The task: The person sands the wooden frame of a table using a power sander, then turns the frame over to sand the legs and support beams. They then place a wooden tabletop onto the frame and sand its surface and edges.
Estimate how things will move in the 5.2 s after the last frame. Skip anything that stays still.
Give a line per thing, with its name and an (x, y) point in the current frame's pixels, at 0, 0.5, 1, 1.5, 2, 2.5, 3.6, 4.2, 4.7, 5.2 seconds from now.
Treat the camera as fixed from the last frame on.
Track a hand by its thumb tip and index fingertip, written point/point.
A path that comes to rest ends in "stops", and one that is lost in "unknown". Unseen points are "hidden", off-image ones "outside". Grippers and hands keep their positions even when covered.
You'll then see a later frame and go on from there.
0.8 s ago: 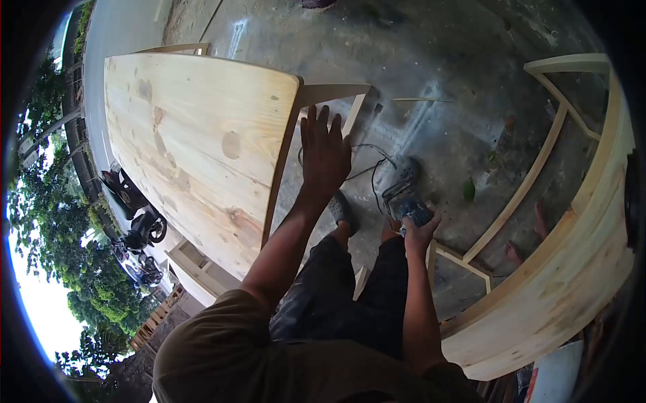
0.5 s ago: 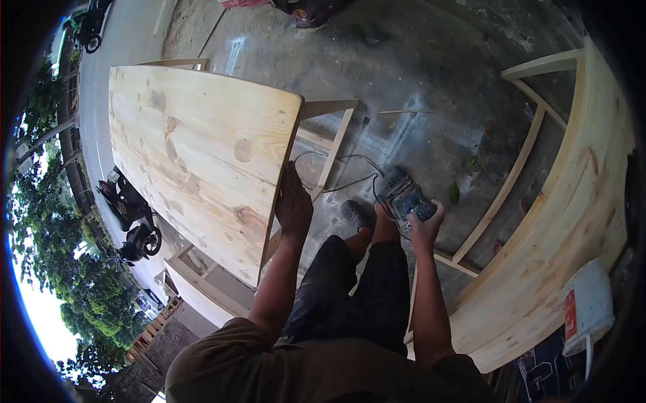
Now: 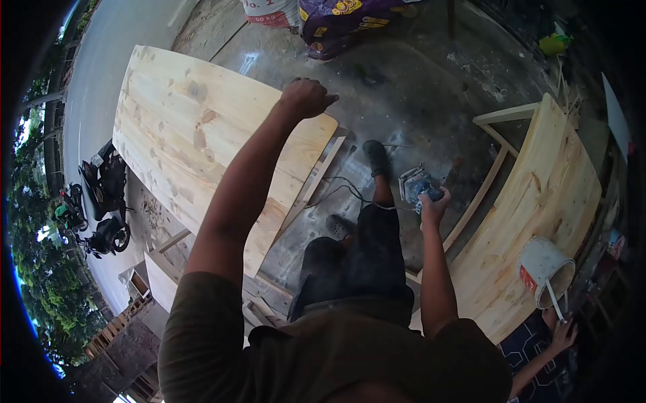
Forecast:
blue power sander: (421, 189) (428, 92) (382, 49) (266, 205) (213, 210) (212, 212) (173, 223) (173, 222) (171, 214) (208, 244)
left hand: (333, 102)/(321, 101) (281, 161)/(271, 165) (233, 216)/(226, 220) (202, 237)/(193, 237) (201, 233)/(192, 231) (196, 238)/(191, 234) (186, 261)/(184, 257) (190, 259)/(184, 257) (190, 257)/(183, 254) (189, 253)/(185, 250)
right hand: (421, 199)/(440, 190) (436, 101)/(437, 79) (391, 59)/(384, 38) (284, 205)/(271, 181) (223, 222)/(211, 190) (225, 218)/(211, 191) (175, 225)/(169, 199) (174, 221)/(165, 197) (174, 214)/(163, 192) (222, 254)/(203, 229)

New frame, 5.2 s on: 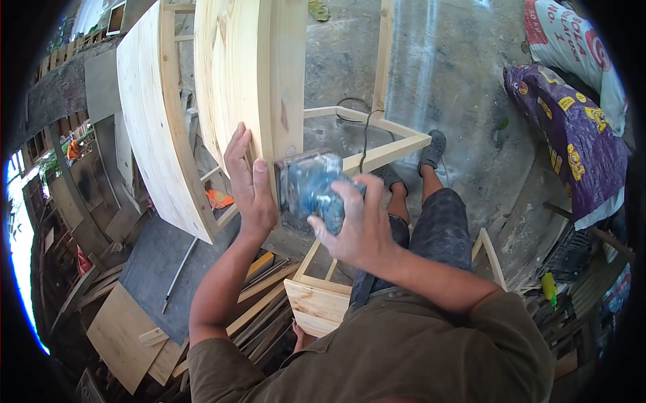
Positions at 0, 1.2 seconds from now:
blue power sander: (313, 189) (391, 170)
left hand: (261, 161)/(246, 131) (248, 163)/(227, 133)
right hand: (318, 220)/(337, 180) (391, 179)/(414, 160)

